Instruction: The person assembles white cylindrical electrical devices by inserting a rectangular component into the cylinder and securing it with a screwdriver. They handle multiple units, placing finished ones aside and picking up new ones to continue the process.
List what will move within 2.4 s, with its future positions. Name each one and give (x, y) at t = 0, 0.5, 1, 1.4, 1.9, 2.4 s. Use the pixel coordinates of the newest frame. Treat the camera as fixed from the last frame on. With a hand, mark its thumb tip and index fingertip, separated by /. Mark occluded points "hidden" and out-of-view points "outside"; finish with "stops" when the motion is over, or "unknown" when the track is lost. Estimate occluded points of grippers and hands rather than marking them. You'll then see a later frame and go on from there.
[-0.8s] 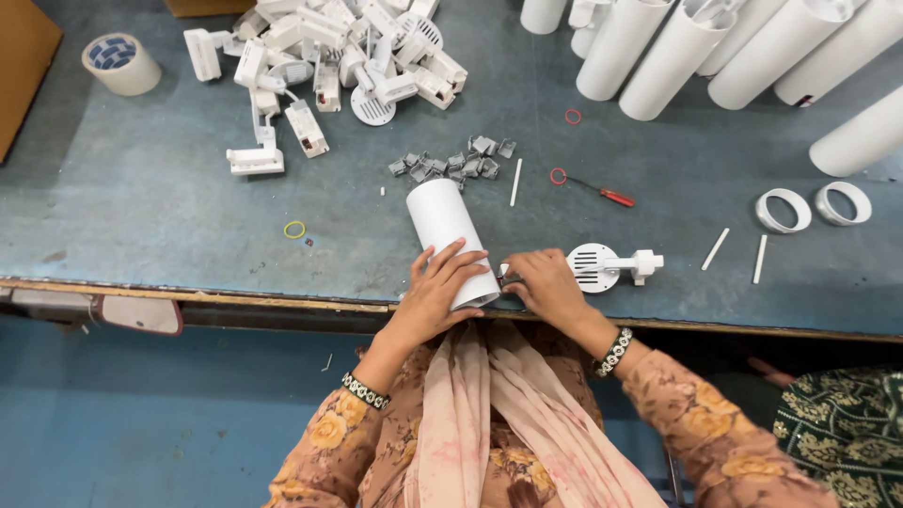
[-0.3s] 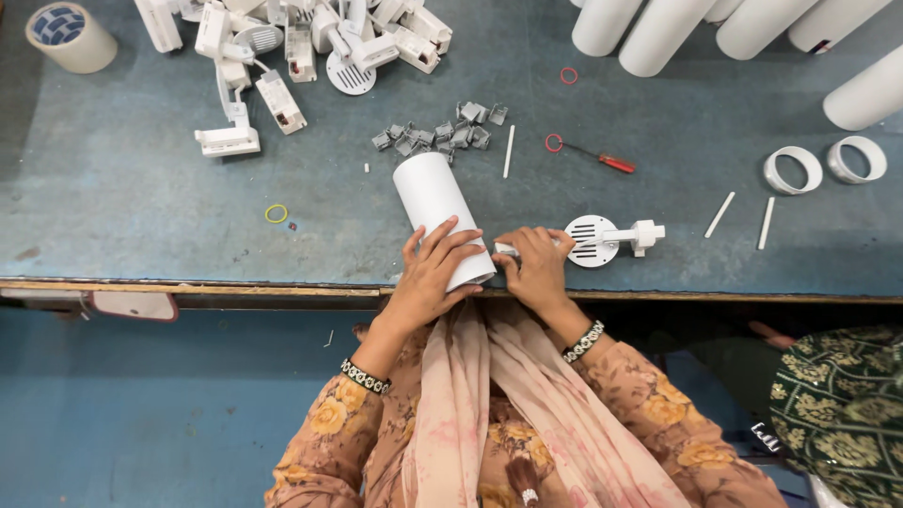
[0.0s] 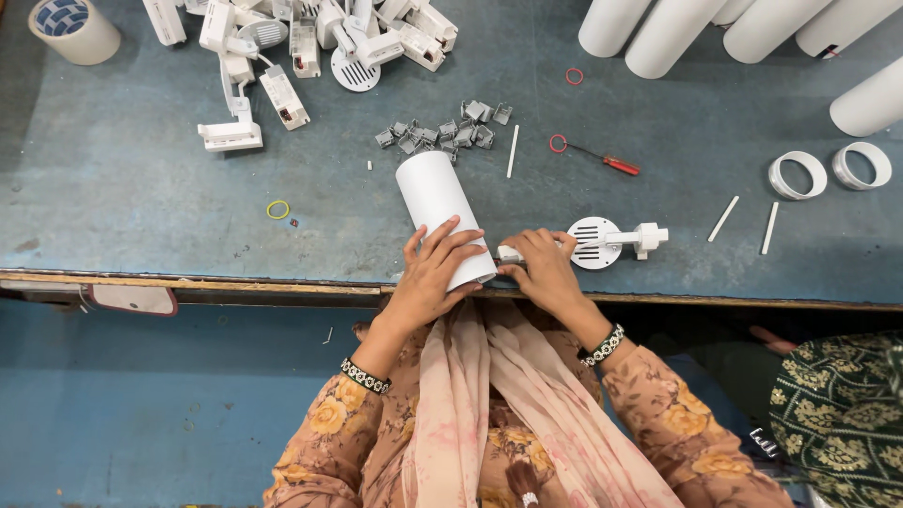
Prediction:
white cylindrical housing: (444, 220) (447, 226) (445, 230) (447, 230) (450, 220) (458, 204)
white rectangular driver module: (526, 251) (532, 256) (542, 258) (550, 256) (556, 250) (566, 231)
white round vented cap with track adapter: (614, 240) (614, 240) (618, 265) (620, 273) (622, 279) (626, 280)
left hand: (477, 289)/(480, 252) (448, 304)/(486, 256) (452, 291)/(490, 258) (455, 291)/(494, 247) (462, 281)/(498, 228) (482, 260)/(513, 202)
right hand: (499, 269)/(504, 248) (513, 280)/(520, 236) (540, 246)/(545, 251) (545, 241)/(548, 257) (554, 235)/(558, 254) (562, 249)/(566, 220)

